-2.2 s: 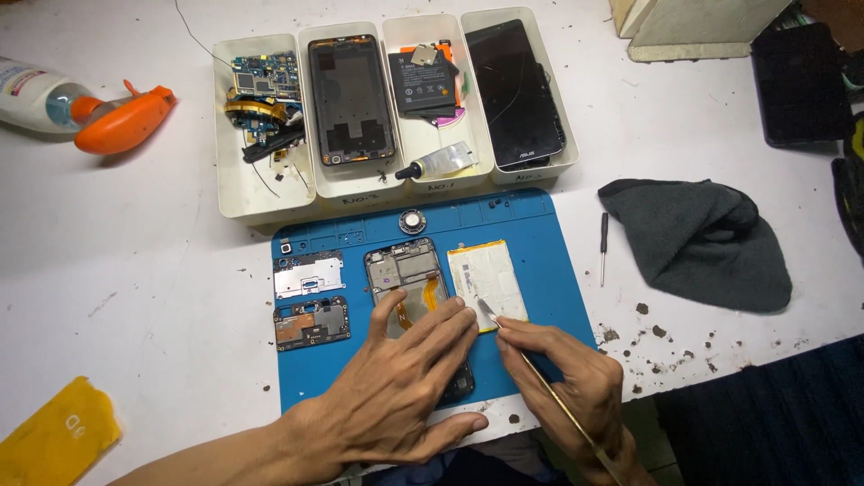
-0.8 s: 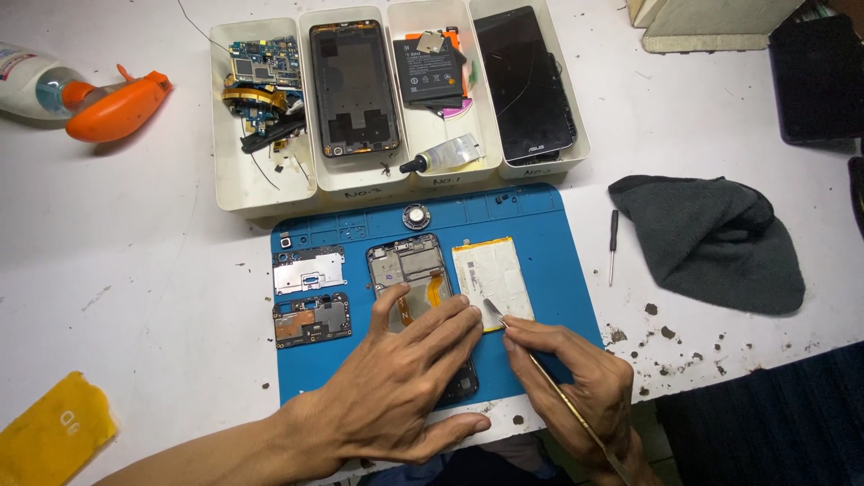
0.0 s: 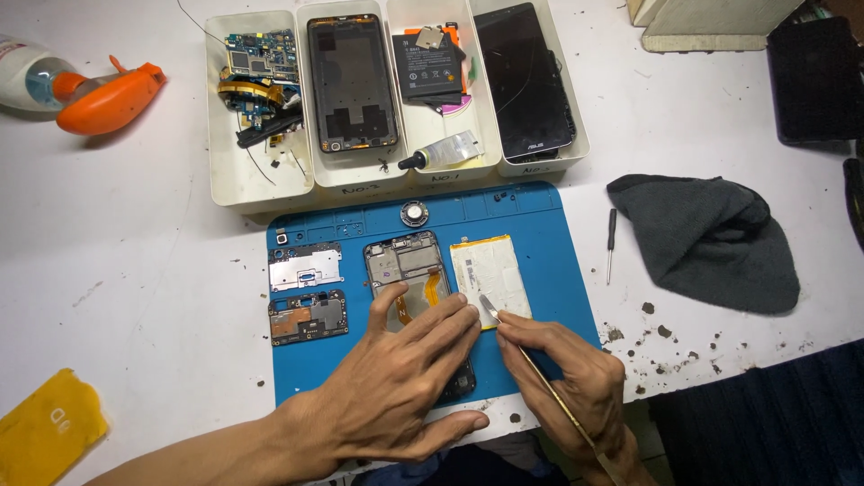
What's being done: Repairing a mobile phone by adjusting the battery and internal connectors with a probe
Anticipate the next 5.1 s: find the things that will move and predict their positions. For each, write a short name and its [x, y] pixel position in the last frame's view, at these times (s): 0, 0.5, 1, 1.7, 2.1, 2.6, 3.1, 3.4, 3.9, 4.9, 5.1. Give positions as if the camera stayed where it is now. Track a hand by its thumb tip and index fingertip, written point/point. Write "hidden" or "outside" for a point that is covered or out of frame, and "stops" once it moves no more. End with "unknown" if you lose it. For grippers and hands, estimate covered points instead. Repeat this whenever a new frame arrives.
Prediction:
brass-colored metal pry tool: [543, 379] [615, 355] [582, 233] [516, 177] [514, 171] [508, 179] [515, 175] [513, 178] [512, 179] [508, 178] [502, 183]
left hand: [486, 422]/[478, 326] [484, 425]/[479, 325] [487, 413]/[483, 326] [484, 396]/[478, 330] stops
right hand: [500, 342]/[498, 330] [567, 337]/[576, 323] [545, 252]/[547, 223] [485, 216]/[476, 185] [487, 206]/[493, 191] [483, 217]/[493, 204] [486, 207]/[499, 196] [483, 213]/[498, 201] [483, 214]/[498, 203] [482, 214]/[491, 203] [478, 222]/[486, 208]

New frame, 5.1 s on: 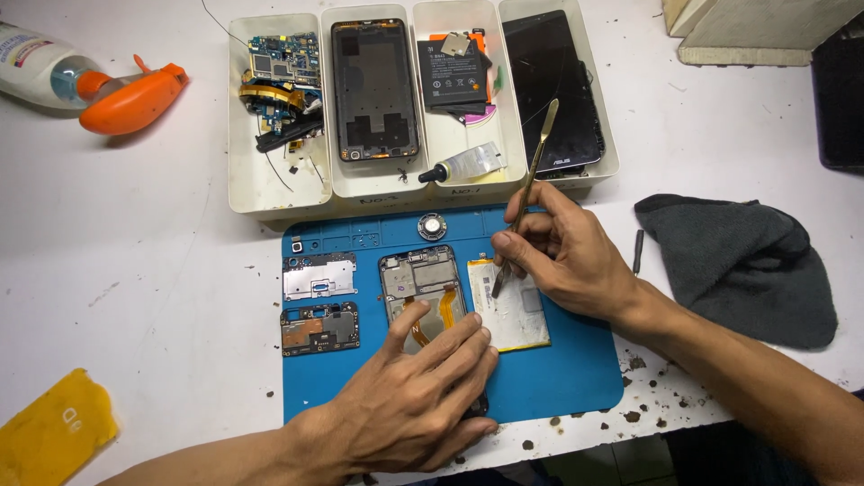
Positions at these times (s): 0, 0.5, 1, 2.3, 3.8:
brass-colored metal pry tool: [524, 201] [532, 197] [559, 195] [606, 271] [606, 278]
right hand: [497, 240]/[506, 226] [503, 230]/[516, 220] [523, 234]/[539, 214] [531, 298]/[557, 287] [532, 300]/[553, 290]

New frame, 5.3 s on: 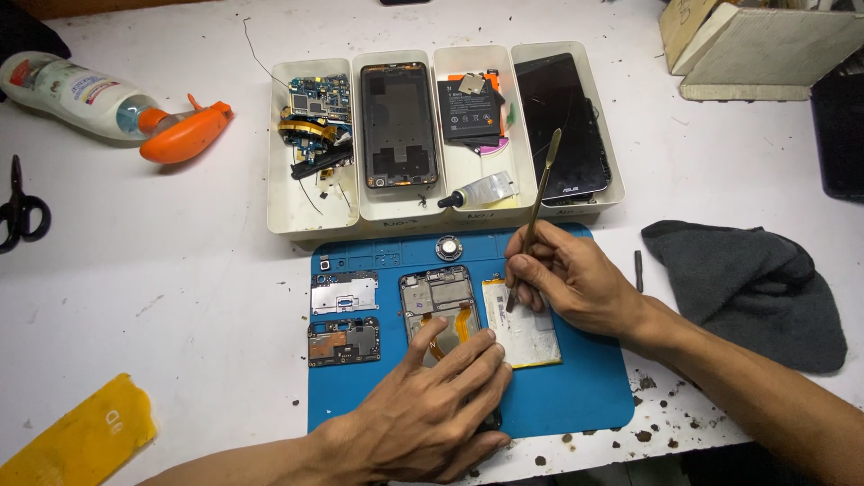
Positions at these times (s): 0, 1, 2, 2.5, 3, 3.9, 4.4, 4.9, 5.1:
right hand: [511, 259]/[510, 265] [511, 273]/[507, 275] [514, 269]/[513, 272] [512, 277]/[511, 278] [517, 270]/[518, 274] [515, 283]/[513, 282] [517, 278]/[518, 281] [515, 286]/[513, 285] [520, 275]/[519, 279]

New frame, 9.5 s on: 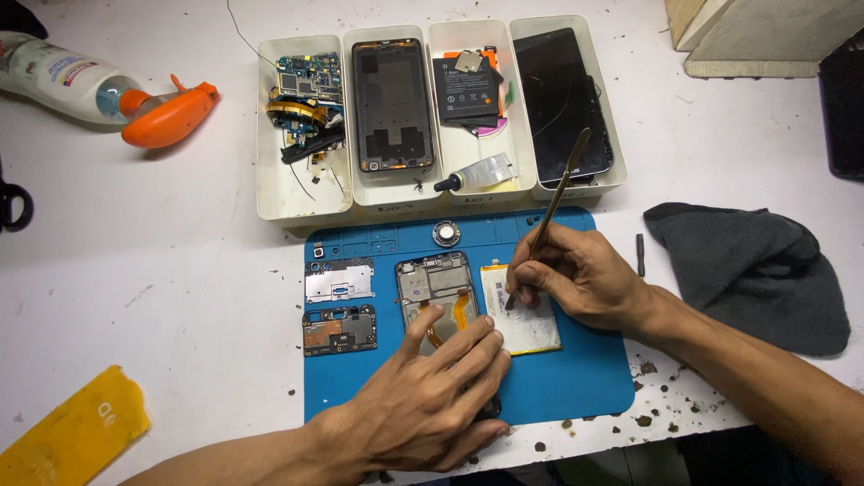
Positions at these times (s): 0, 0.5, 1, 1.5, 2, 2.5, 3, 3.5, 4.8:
brass-colored metal pry tool: [545, 221] [546, 220] [543, 227] [569, 215] [563, 197] [692, 381] [636, 451] [586, 411] [584, 401]
left hand: [508, 427]/[505, 357] [506, 427]/[504, 359] [511, 429]/[505, 358] [494, 363]/[506, 357] [502, 383]/[507, 358] [519, 424]/[508, 351] [491, 402]/[495, 390] [486, 349]/[486, 312] [485, 350]/[488, 312]
right hand: [518, 270]/[517, 271] [517, 266]/[519, 268] [519, 271]/[517, 272] [542, 250]/[534, 251] [533, 234]/[525, 228] [628, 381]/[605, 368] [585, 434]/[546, 411] [545, 391]/[529, 357] [539, 378]/[531, 337]

